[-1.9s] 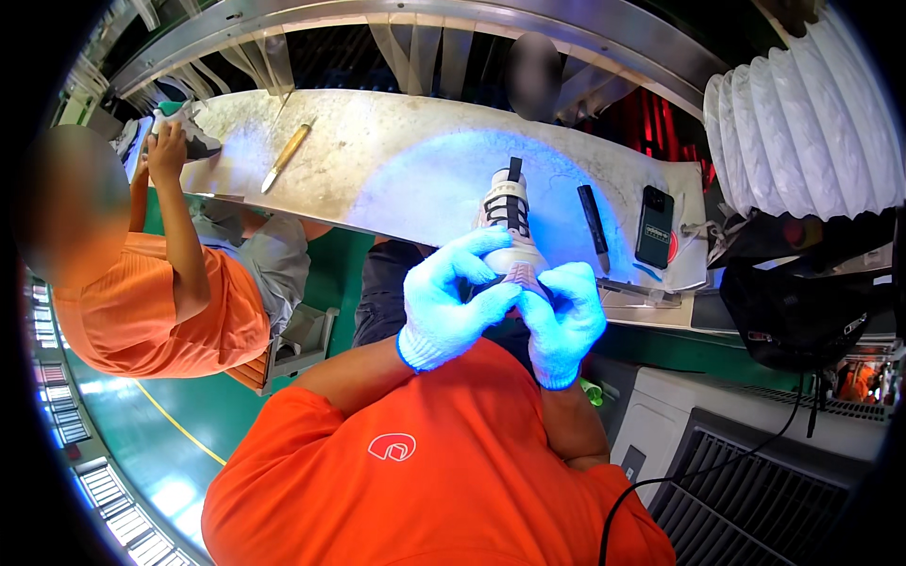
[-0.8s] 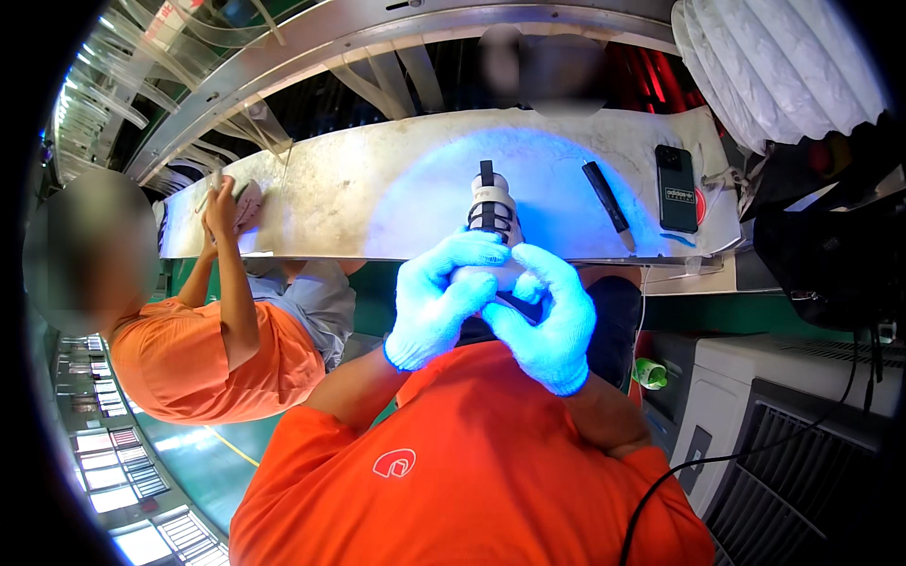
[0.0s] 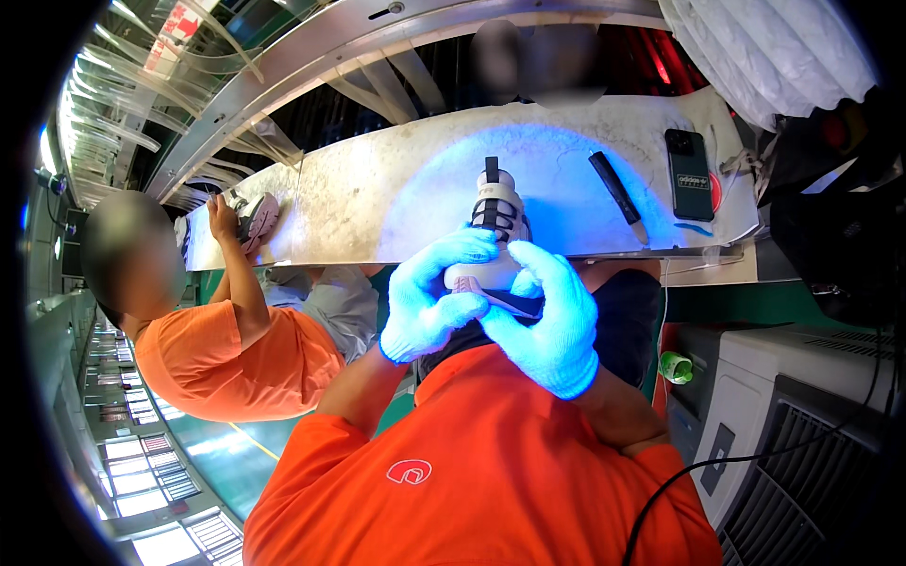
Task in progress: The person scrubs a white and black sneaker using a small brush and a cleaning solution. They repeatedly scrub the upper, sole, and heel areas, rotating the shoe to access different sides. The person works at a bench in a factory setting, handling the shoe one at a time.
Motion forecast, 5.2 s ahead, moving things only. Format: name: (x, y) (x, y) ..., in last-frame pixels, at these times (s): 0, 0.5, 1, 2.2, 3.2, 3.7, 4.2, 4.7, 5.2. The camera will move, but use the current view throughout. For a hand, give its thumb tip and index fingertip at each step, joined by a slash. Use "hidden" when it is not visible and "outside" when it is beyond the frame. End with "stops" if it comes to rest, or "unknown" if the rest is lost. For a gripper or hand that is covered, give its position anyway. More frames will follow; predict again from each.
white and black sneaker: (495, 238) (494, 246) (492, 240) (480, 230) (469, 224) (466, 219) (468, 212) (463, 211) (452, 208)
left hand: (485, 306)/(484, 253) (475, 302)/(479, 261) (465, 295)/(472, 250) (459, 271)/(447, 233) (440, 261)/(429, 227) (447, 257)/(429, 218) (439, 260)/(427, 215) (428, 260)/(425, 211) (428, 229)/(426, 187)
right hand: (480, 304)/(515, 247) (476, 311)/(506, 262) (459, 305)/(490, 259) (454, 284)/(499, 245) (453, 282)/(489, 258) (444, 274)/(482, 239) (459, 273)/(491, 246) (454, 271)/(489, 225) (441, 265)/(472, 216)

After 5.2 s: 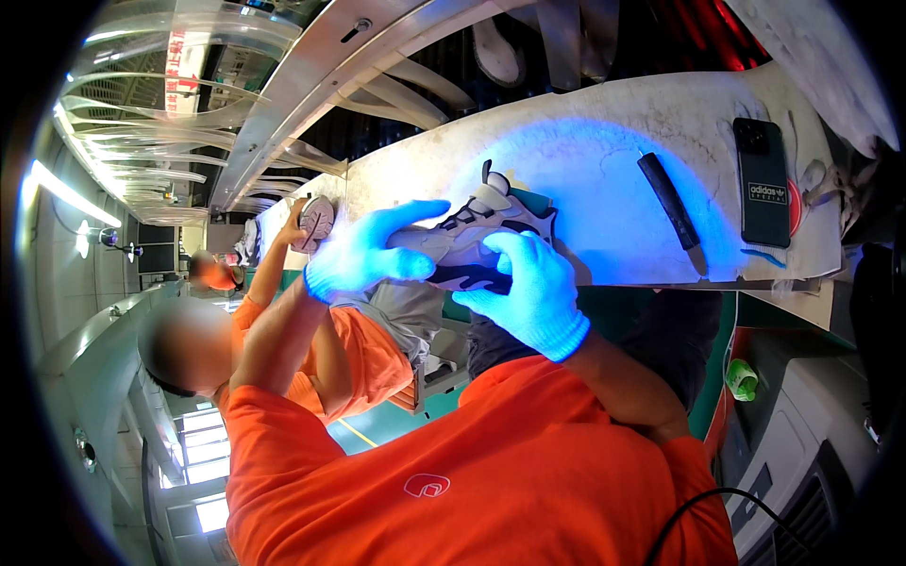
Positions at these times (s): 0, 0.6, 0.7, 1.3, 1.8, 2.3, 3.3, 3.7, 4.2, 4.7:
white and black sneaker: (470, 238) (473, 249) (474, 253) (482, 258) (473, 258) (465, 255) (485, 267) (503, 265) (485, 265) (481, 270)
left hand: (435, 271)/(445, 212) (458, 259)/(448, 231) (444, 294)/(445, 233) (433, 315)/(442, 249) (416, 314)/(432, 250) (409, 298)/(422, 229) (470, 325)/(458, 244) (494, 337)/(482, 248) (454, 312)/(446, 232) (460, 315)/(459, 257)
right hand: (463, 296)/(492, 246) (462, 298)/(493, 246) (469, 304)/(507, 253) (492, 318)/(526, 297) (487, 310)/(516, 292) (476, 302)/(497, 255) (488, 338)/(523, 298) (494, 338)/(528, 321) (495, 323)/(521, 295) (489, 327)/(508, 302)

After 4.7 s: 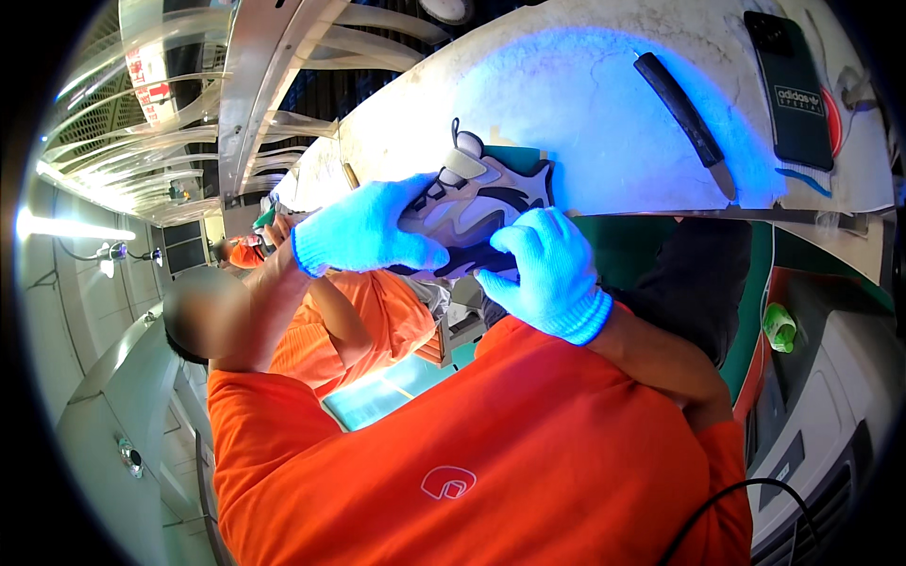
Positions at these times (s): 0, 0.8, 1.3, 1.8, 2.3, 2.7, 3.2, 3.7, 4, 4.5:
white and black sneaker: (467, 209) (473, 211) (474, 209) (476, 204) (462, 221) (526, 212) (560, 200) (527, 251) (444, 262) (465, 253)
left hand: (443, 263)/(445, 197) (461, 263)/(439, 202) (462, 260)/(439, 198) (474, 257)/(437, 201) (462, 244)/(461, 196) (474, 251)/(460, 182) (542, 284)/(548, 229) (563, 304)/(547, 264) (476, 347)/(445, 309) (450, 354)/(438, 340)
right hand: (487, 272)/(499, 243) (486, 268)/(496, 243) (486, 268)/(491, 240) (485, 260)/(489, 198) (499, 263)/(514, 180) (562, 251)/(599, 167) (576, 252)/(590, 187) (483, 335)/(495, 242) (415, 331)/(411, 281) (437, 356)/(449, 292)

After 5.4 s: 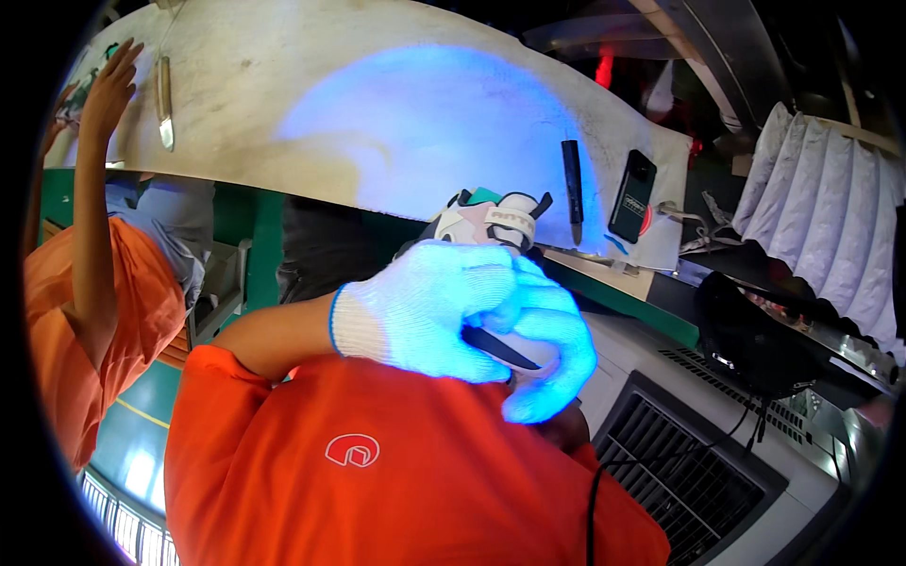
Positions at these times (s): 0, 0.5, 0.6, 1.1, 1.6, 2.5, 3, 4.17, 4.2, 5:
white and black sneaker: (488, 262) (461, 277) (460, 278) (468, 260) (484, 267) (471, 188) (475, 202) (474, 202) (467, 197) (513, 157)
left hand: (497, 365)/(497, 315) (446, 361)/(423, 319) (447, 362)/(426, 320) (470, 358)/(490, 301) (475, 339)/(449, 299) (506, 270)/(517, 230) (428, 247)/(437, 197) (472, 188)/(473, 164) (448, 170)/(450, 147) (500, 220)/(515, 119)
right hand: (496, 389)/(506, 357) (412, 407)/(440, 320) (422, 411)/(445, 320) (467, 355)/(479, 301) (495, 347)/(527, 287) (490, 278)/(513, 220) (492, 259)/(511, 203) (526, 203)/(543, 183) (531, 209)/(548, 190) (554, 128)/(519, 91)

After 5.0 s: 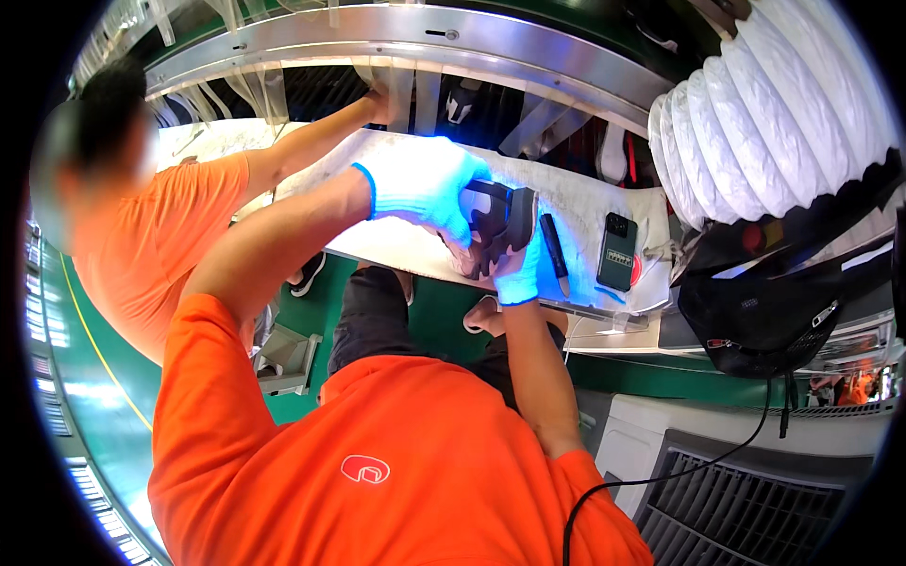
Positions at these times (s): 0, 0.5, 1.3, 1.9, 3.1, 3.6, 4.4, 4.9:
white and black sneaker: (491, 226) (476, 213) (473, 242) (479, 233) (513, 252) (510, 249) (486, 292) (425, 242)
left hand: (461, 245)/(473, 191) (450, 237)/(449, 188) (439, 269)/(453, 206) (439, 254)/(458, 198) (480, 266)/(481, 227) (480, 278)/(489, 232) (483, 331)/(490, 290) (421, 313)/(420, 193)
right hand: (528, 207)/(506, 191) (505, 228)/(516, 166) (476, 310)/(510, 198) (467, 296)/(504, 203) (554, 266)/(562, 209) (545, 258)/(545, 212) (532, 315)/(554, 265) (459, 307)/(507, 245)

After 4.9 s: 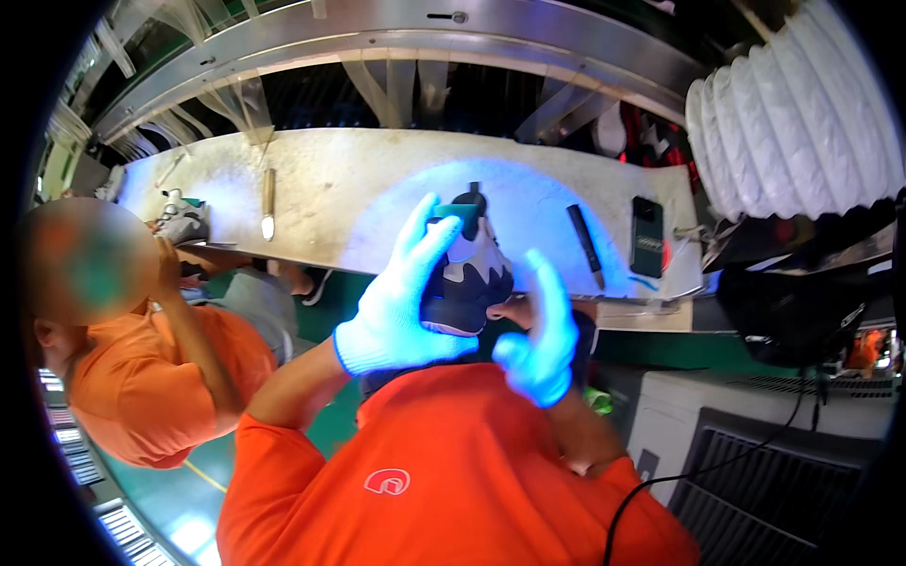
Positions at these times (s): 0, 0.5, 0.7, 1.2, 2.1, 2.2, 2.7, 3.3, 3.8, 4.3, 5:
white and black sneaker: (464, 269) (423, 253) (425, 251) (416, 243) (406, 256) (403, 256) (408, 259) (401, 258) (414, 247) (467, 209) (491, 242)
black-handled small brush tool: (586, 245) (550, 237) (489, 214) (477, 215) (477, 226) (478, 225) (481, 226) (466, 234) (568, 241) (544, 235) (546, 237)
left hand: (466, 342)/(454, 216) (409, 315)/(394, 213) (415, 312)/(400, 209) (421, 301)/(409, 206) (412, 310)/(391, 257) (411, 313)/(391, 261) (410, 301)/(397, 270) (402, 293)/(396, 279) (371, 236)/(371, 217) (466, 257)/(459, 187) (475, 281)/(479, 185)
right hand: (507, 333)/(545, 253) (544, 220)/(541, 207) (517, 164)/(501, 173) (507, 164)/(486, 191) (507, 176)/(483, 201) (507, 178)/(483, 200) (505, 184)/(482, 205) (465, 182)/(459, 205) (564, 195)/(563, 209) (527, 199)/(521, 211) (517, 215)/(522, 223)

